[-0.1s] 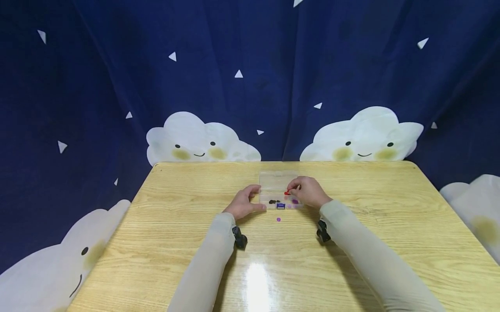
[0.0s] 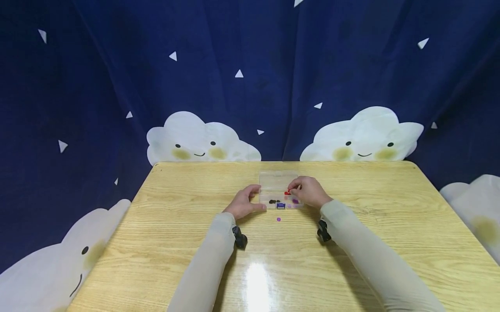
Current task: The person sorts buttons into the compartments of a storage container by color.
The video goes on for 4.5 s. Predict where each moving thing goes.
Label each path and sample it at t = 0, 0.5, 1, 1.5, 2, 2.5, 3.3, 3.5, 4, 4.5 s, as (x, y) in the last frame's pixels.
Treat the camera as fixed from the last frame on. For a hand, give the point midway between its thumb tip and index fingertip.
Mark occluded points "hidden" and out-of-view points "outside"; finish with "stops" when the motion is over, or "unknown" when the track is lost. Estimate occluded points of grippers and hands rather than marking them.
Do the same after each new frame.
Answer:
right hand: (291, 191) (292, 193) (289, 202) (283, 215) (281, 220) (281, 219) (282, 220) (283, 220) (283, 221) (284, 216)

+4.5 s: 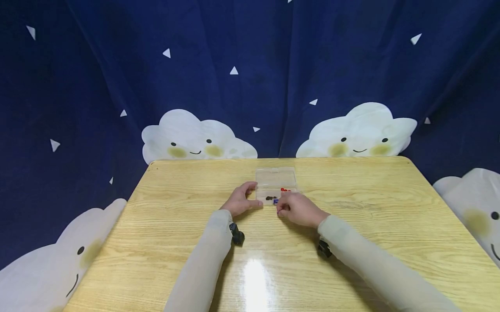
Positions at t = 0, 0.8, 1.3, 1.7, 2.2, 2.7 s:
right hand: (280, 213) (296, 199) (296, 195) (294, 193) stops

